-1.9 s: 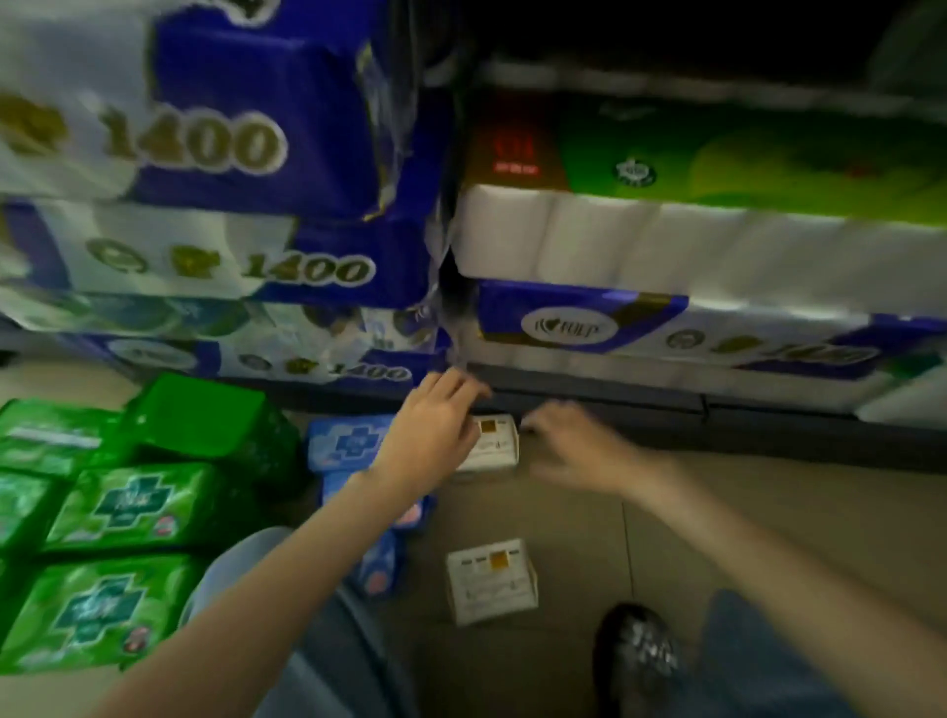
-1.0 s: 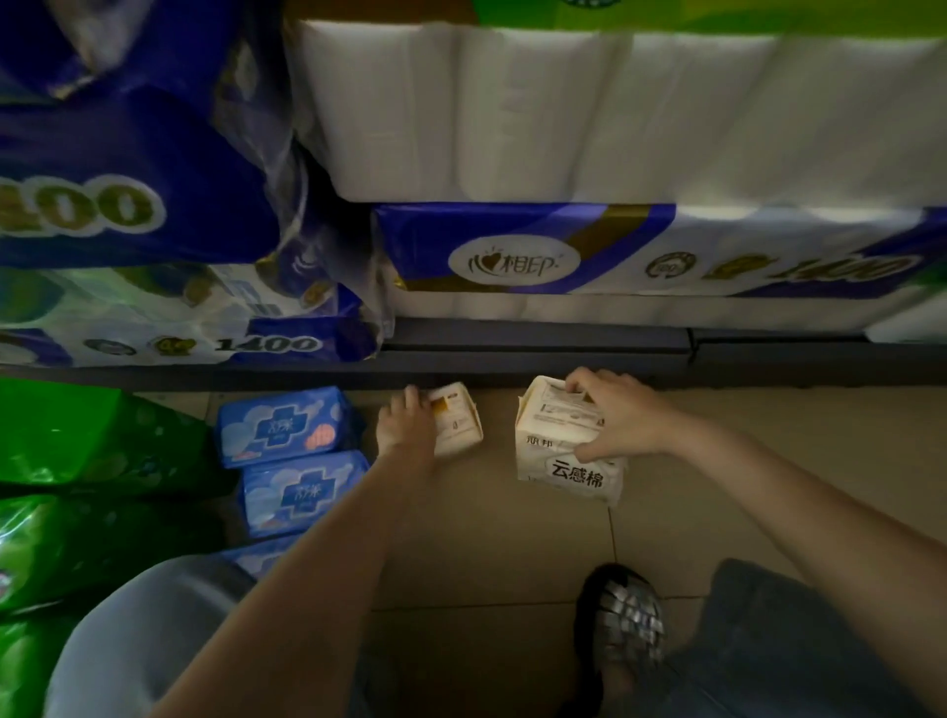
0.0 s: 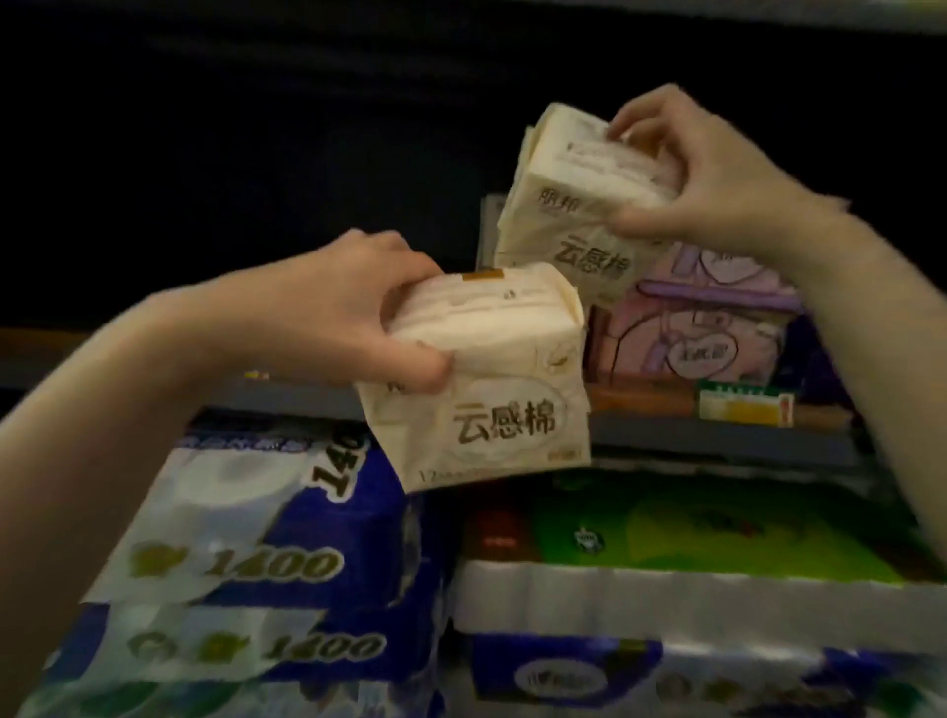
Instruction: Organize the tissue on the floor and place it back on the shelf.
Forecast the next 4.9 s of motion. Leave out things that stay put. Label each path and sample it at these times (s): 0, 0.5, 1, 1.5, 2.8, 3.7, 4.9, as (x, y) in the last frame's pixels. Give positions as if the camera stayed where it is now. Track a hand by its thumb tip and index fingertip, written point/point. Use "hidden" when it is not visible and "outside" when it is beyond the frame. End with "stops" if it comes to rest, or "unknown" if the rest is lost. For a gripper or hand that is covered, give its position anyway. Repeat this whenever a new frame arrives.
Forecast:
cream tissue pack: (481, 378) (471, 176) (547, 238) (534, 243) stops
cream tissue pack: (584, 207) (551, 236) hidden hidden hidden hidden hidden
blue tissue pack: hidden hidden hidden hidden outside outside (348, 258)
blue tissue pack: hidden hidden hidden hidden outside outside (455, 295)
left hand: (448, 379)/(475, 300) (466, 171)/(433, 128) (516, 285)/(485, 190) (490, 313)/(457, 243) outside outside (386, 255)/(393, 192)
right hand: (603, 222)/(609, 131) (606, 155)/(587, 131) (564, 269)/(566, 188) (617, 338)/(618, 286) outside (537, 681)/(521, 662) (507, 214)/(501, 171)

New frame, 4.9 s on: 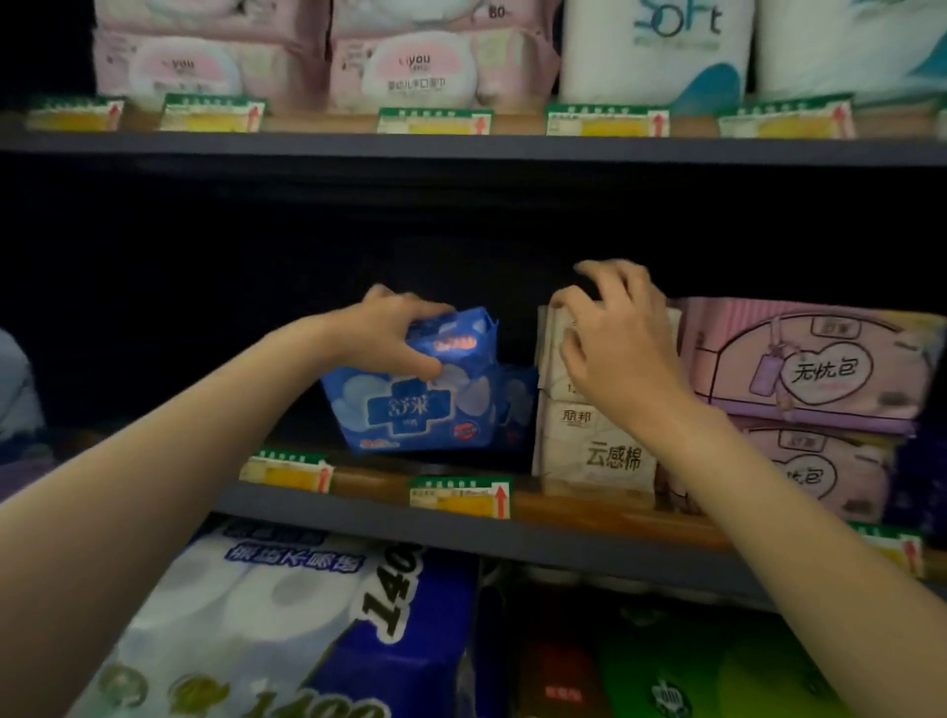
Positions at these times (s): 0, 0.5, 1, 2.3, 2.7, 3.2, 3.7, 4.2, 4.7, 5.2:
blue tissue pack: (414, 385) (490, 410) (496, 412) hidden hidden (417, 467) hidden hidden hidden hidden
blue tissue pack: hidden hidden hidden outside outside (90, 630) (448, 406) (427, 434) stops
left hand: (448, 372)/(455, 306) (438, 410)/(475, 357) (474, 399)/(477, 347) outside outside outside/(120, 503) (359, 433)/(379, 370) (203, 517)/(233, 470) outside outside
right hand: (567, 331)/(561, 291) (573, 437)/(575, 319) (566, 426)/(565, 322) outside outside outside/(110, 536) (472, 455)/(461, 369) (360, 456)/(350, 411) outside outside

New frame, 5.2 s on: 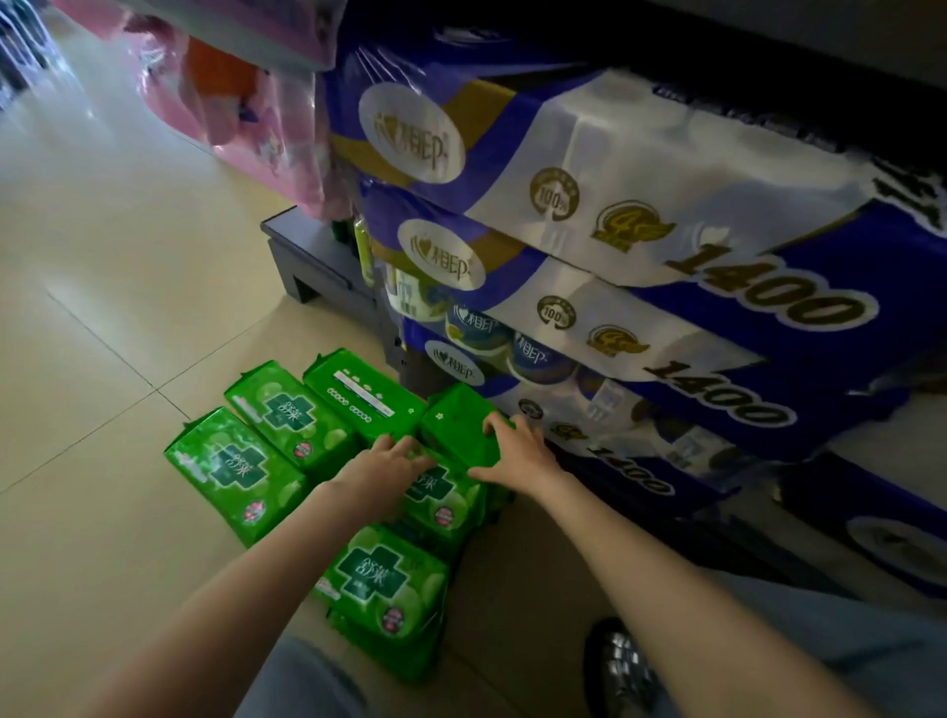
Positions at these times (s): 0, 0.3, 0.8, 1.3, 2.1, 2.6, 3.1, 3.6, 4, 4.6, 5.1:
green tissue pack: (466, 429) (487, 442) (484, 138) outside outside outside outside stops
green tissue pack: (440, 490) (440, 490) (440, 490) (440, 490) (440, 490) (440, 490) (440, 490) (413, 477) (470, 463) outside outside
green tissue pack: (377, 577) (377, 577) (377, 577) (377, 577) (377, 577) (377, 577) (377, 577) (370, 581) (359, 555) hidden outside
left hand: (399, 504)/(439, 450) (402, 507)/(437, 442) outside unknown
right hand: (470, 471)/(486, 433) (491, 476)/(519, 411) outside unknown

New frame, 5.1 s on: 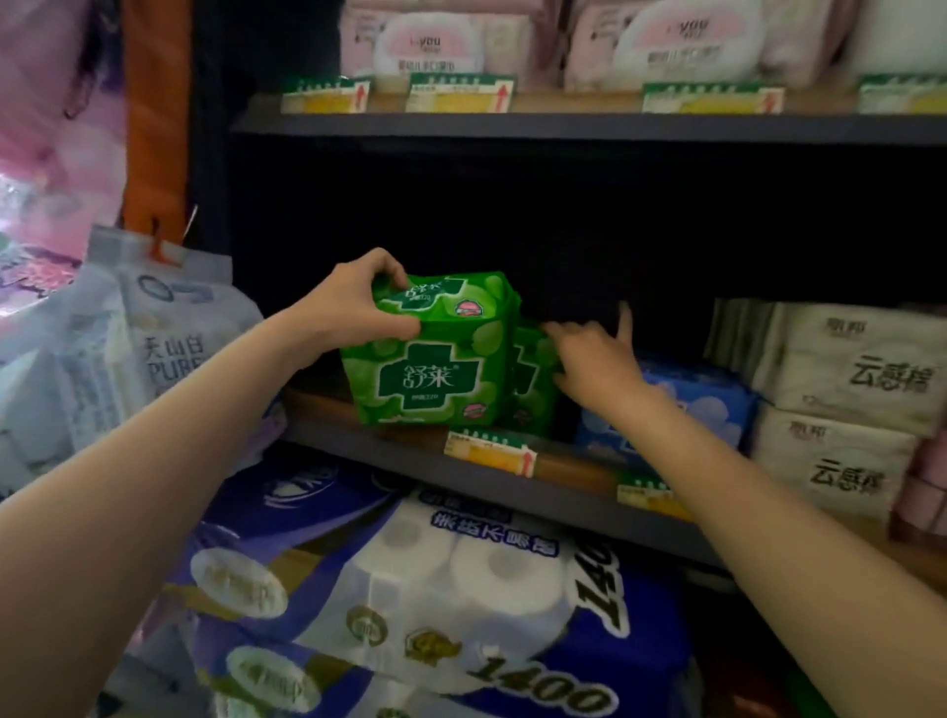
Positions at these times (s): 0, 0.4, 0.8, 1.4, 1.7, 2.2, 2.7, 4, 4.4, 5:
blue tissue pack: (681, 415) (653, 416) (662, 414) (668, 416) (668, 416) (668, 416) (668, 416) (668, 416) (668, 416) (666, 423)
green tissue pack: (533, 378) (547, 377) (547, 377) (551, 376) (528, 372) (529, 357) (525, 353) (470, 356) (479, 361) hidden
green tissue pack: (429, 352) (450, 368) (455, 367) (467, 369) (458, 364) (474, 370) (458, 369) (399, 359) (393, 357) (512, 382)
left hand: (417, 322)/(407, 286) (457, 369)/(481, 296) (476, 384)/(515, 325) (490, 397)/(504, 327) (454, 377)/(472, 320) (469, 358)/(476, 309) (510, 375)/(498, 316) (433, 356)/(416, 306) (429, 349)/(410, 309) (579, 358)/(565, 317)
right hand: (558, 365)/(543, 321) (585, 399)/(605, 352) (609, 398)/(609, 354) (552, 372)/(570, 302) (530, 354)/(525, 334) (542, 335)/(525, 331) (525, 361)/(509, 329) (470, 356)/(460, 299) (496, 314)/(478, 325) (608, 435)/(615, 351)

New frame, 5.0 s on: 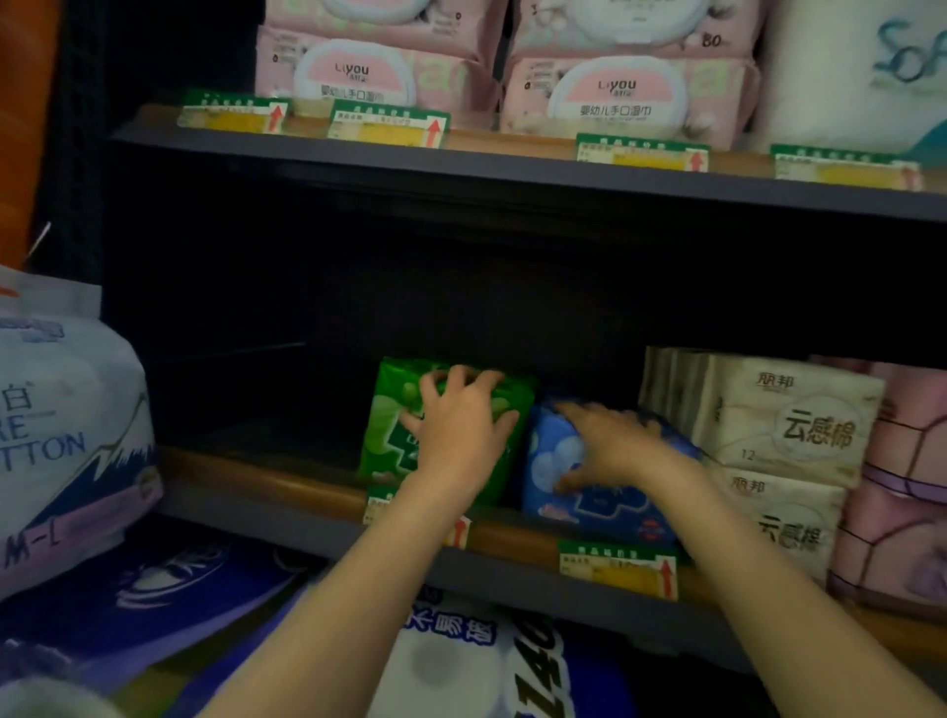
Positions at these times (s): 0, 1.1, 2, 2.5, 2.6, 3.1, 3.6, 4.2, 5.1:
green tissue pack: hidden outside outside outside (399, 717) (521, 325) (520, 320) hidden hidden
green tissue pack: hidden outside outside hidden hidden (383, 279) (416, 297) (449, 314) (481, 315)
left hand: (516, 407)/(502, 362) outside outside unknown
right hand: (548, 491)/(553, 398) outside outside outside (376, 633)/(391, 530) (519, 286)/(526, 254) (521, 339)/(536, 268) (470, 332)/(486, 242) (472, 331)/(485, 326)

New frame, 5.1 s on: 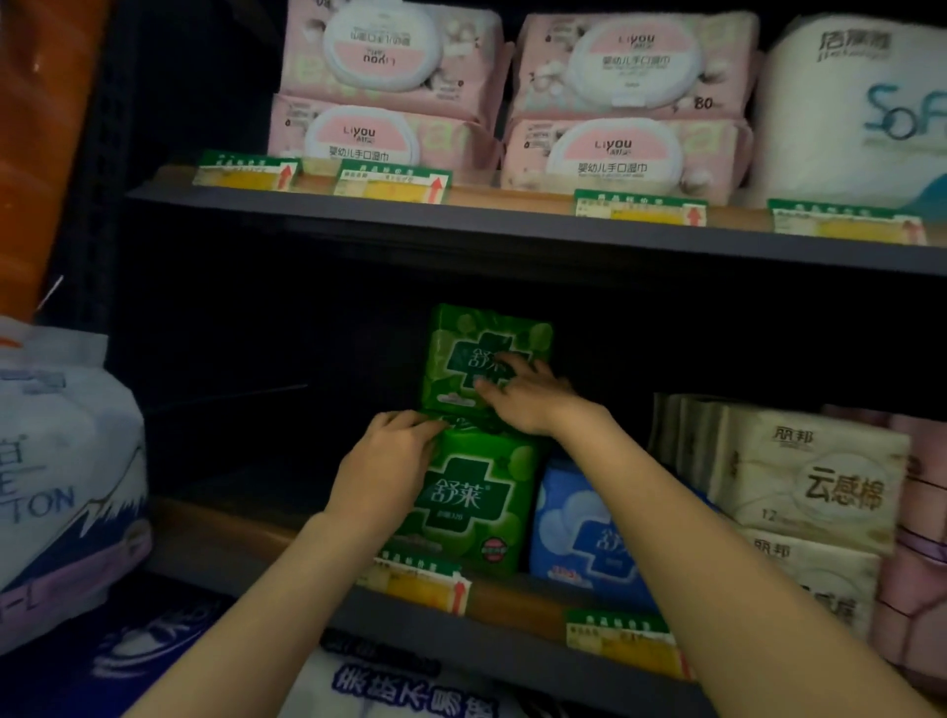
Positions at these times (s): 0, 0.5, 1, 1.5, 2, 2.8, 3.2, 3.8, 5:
green tissue pack: (485, 363) hidden hidden hidden (431, 409) hidden hidden hidden hidden
green tissue pack: hidden hidden hidden hidden (163, 687) (458, 307) (467, 368) hidden (373, 481)
left hand: (434, 433)/(446, 403) outside unknown
right hand: (476, 379)/(489, 373) outside unknown

